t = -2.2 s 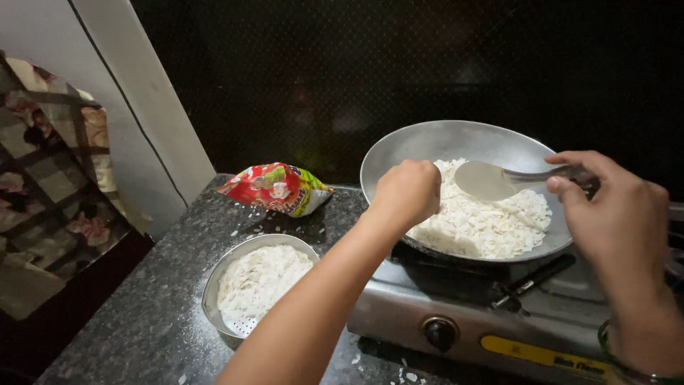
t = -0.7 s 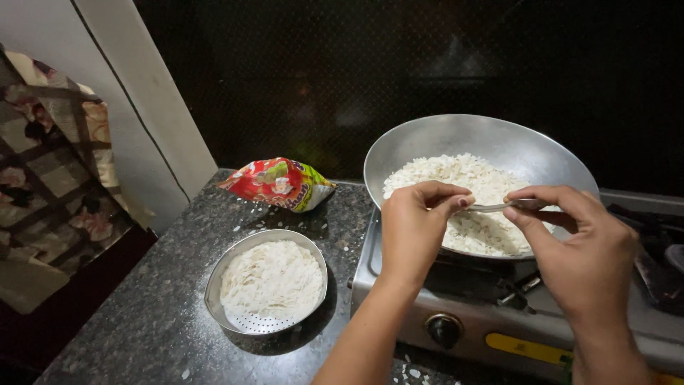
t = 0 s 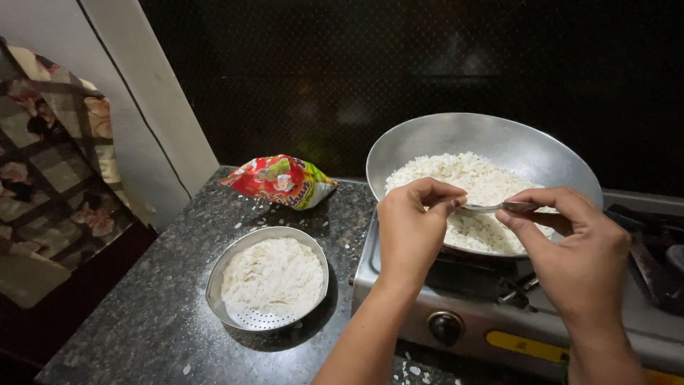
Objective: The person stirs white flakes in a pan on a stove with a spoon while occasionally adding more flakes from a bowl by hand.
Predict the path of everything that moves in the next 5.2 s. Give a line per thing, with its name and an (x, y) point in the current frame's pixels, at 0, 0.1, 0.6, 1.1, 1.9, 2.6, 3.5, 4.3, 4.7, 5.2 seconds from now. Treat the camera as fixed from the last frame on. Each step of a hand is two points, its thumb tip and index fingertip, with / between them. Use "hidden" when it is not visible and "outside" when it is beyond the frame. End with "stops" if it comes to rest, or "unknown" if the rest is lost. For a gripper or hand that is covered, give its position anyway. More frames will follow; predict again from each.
steel serving spoon: (496, 207) (496, 206) (495, 208) (492, 207) (495, 207) (505, 193) (516, 180) (511, 154) (510, 205) (497, 168)
left hand: (454, 200)/(461, 191) (455, 199)/(462, 190) (459, 194)/(460, 188) (454, 195)/(464, 188) (449, 199)/(465, 184) (503, 184)/(504, 187) (467, 170)/(466, 161) (423, 171)/(433, 155) (418, 173)/(429, 157) (414, 178)/(425, 159)
right hand: (506, 214)/(516, 205) (505, 214)/(515, 205) (504, 217)/(514, 207) (501, 216)/(512, 205) (500, 219)/(512, 205) (524, 181)/(527, 164) (563, 187)/(571, 180) (552, 161)/(541, 144) (538, 206)/(537, 198) (532, 170)/(528, 183)

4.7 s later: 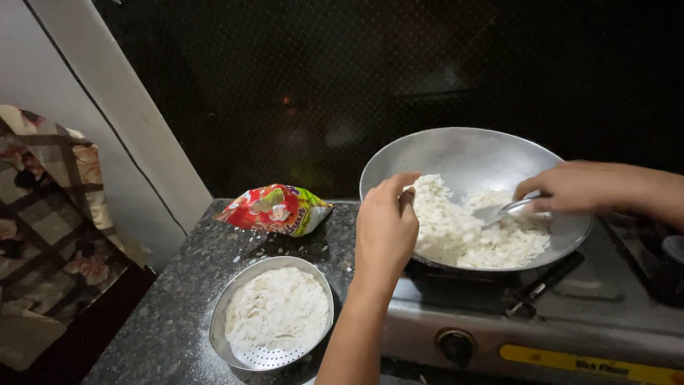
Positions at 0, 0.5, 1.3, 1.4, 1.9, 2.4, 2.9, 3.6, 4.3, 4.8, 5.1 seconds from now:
steel serving spoon: (500, 212) (483, 177) (530, 210) (511, 220) (479, 182) (476, 163) (488, 156) (464, 194) (456, 220) (469, 224) (492, 212)
left hand: (407, 193)/(416, 176) (404, 198)/(413, 179) (410, 204)/(417, 186) (410, 203)/(416, 186) (393, 205)/(401, 185) (393, 203)/(403, 184) (388, 206)/(396, 189) (381, 206)/(389, 189) stops
right hand: (527, 210)/(525, 202) (517, 176)/(515, 188) (580, 207)/(562, 198) (549, 219)/(540, 213) (512, 183)/(508, 193) (523, 164)/(517, 154) (537, 158)/(503, 148) (493, 194)/(494, 203) (496, 221)/(483, 214) (505, 224)/(490, 219) (518, 213)/(525, 201)

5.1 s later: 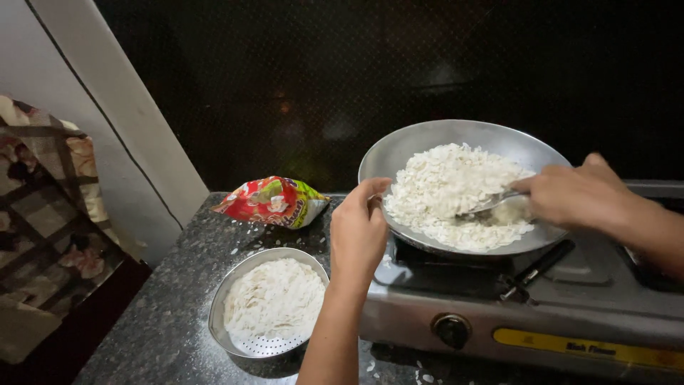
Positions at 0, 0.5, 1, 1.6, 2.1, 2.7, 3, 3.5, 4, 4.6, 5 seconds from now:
steel serving spoon: (489, 204) (481, 146) (512, 185) (471, 170) (499, 129) (436, 169) (475, 148) (495, 172) (456, 190) (507, 137) (532, 199)
left hand: (374, 199)/(383, 181) (375, 202)/(384, 182) (372, 202)/(381, 183) (367, 204)/(376, 184) (372, 199)/(381, 180) (361, 209)/(372, 182) (364, 204)/(372, 184) (375, 202)/(375, 185) (374, 200)/(372, 183) (392, 201)/(389, 185) (393, 201)/(391, 186)
right hand: (515, 206)/(522, 193) (543, 152)/(519, 138) (539, 191)/(528, 178) (502, 172)/(499, 178) (560, 134)/(537, 117) (480, 148)/(461, 152) (537, 120)/(519, 120) (531, 163)/(509, 160) (491, 185)/(490, 191) (559, 165)/(542, 127) (577, 199)/(560, 190)

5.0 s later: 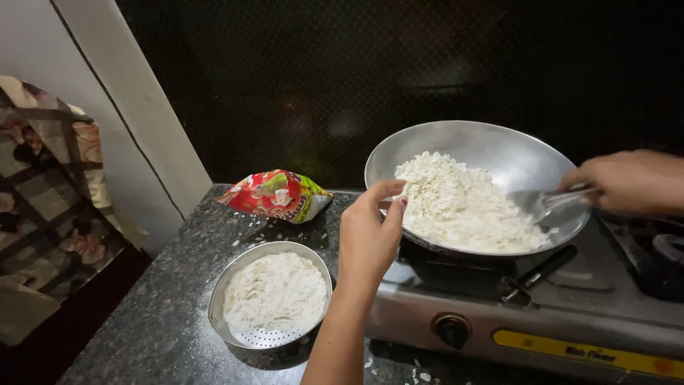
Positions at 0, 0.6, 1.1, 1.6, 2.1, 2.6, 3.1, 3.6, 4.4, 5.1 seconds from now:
steel serving spoon: (540, 203) (486, 177) (448, 213) (504, 178) (493, 131) (438, 166) (481, 126) (476, 197) (501, 132) (462, 200)
left hand: (403, 200)/(401, 185) (387, 198)/(389, 182) (377, 198)/(385, 179) (376, 204)/(389, 185) (365, 203)/(377, 181) (358, 203)/(369, 182) (364, 199)/(374, 181) (363, 200)/(373, 181) (374, 201)/(383, 180) (374, 198)/(382, 179)
right hand: (586, 205)/(569, 195) (520, 180)/(519, 180) (494, 221)/(476, 215) (544, 193)/(521, 179) (552, 139)/(530, 126) (486, 158)/(458, 157) (527, 141)/(514, 118) (496, 194)/(493, 188) (548, 134)/(529, 117) (492, 194)/(497, 204)

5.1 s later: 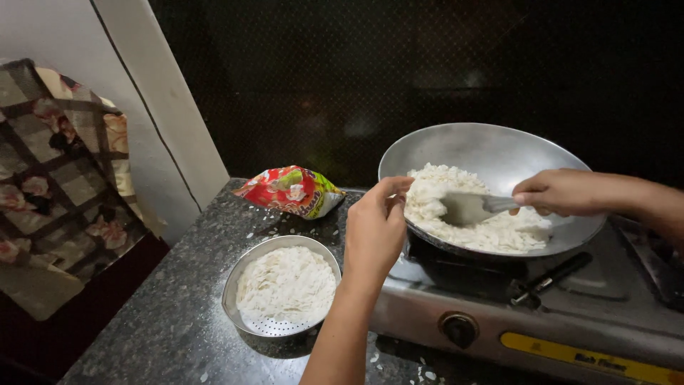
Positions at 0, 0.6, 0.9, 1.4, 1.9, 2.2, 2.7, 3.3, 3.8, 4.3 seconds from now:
steel serving spoon: (483, 205) (460, 204) (494, 219) (522, 176) (524, 133) (483, 143) (505, 170) (502, 186) (498, 168) (546, 154)
left hand: (399, 198)/(408, 179) (392, 194)/(402, 176) (390, 195)/(400, 177) (390, 196)/(399, 177) (384, 196)/(393, 176) (377, 197)/(386, 178) (375, 199)/(385, 180) (378, 199)/(387, 178) (374, 200)/(386, 177) (396, 197)/(405, 178)
right hand: (516, 200)/(520, 211) (502, 211)/(488, 207) (540, 219)/(525, 216) (561, 189)/(560, 188) (584, 146)/(569, 130) (538, 142)/(510, 136) (554, 145)/(534, 149) (525, 184)/(515, 175) (534, 165)/(533, 180) (595, 158)/(573, 140)

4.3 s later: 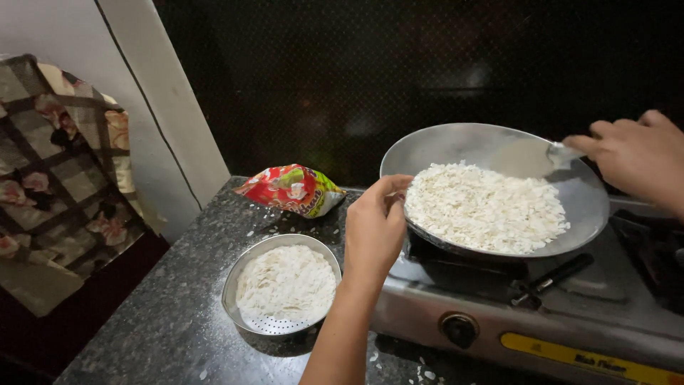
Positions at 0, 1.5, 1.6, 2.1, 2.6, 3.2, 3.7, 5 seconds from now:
steel serving spoon: (547, 155) (481, 221) (490, 218) (504, 174) (500, 138) (503, 177) (528, 143) (504, 196)
left hand: (397, 197)/(406, 178) (391, 196)/(397, 178) (395, 196)/(397, 179) (393, 195)/(394, 178) (384, 195)/(388, 178) (382, 198)/(386, 181) (387, 197)/(390, 180) (417, 202)/(417, 189)
right hand: (597, 160)/(575, 142) (537, 224)/(515, 219) (555, 223)/(529, 216) (549, 187)/(539, 170) (554, 148)/(532, 135) (558, 171)/(537, 162) (582, 162)/(571, 141) (537, 190)/(537, 172)

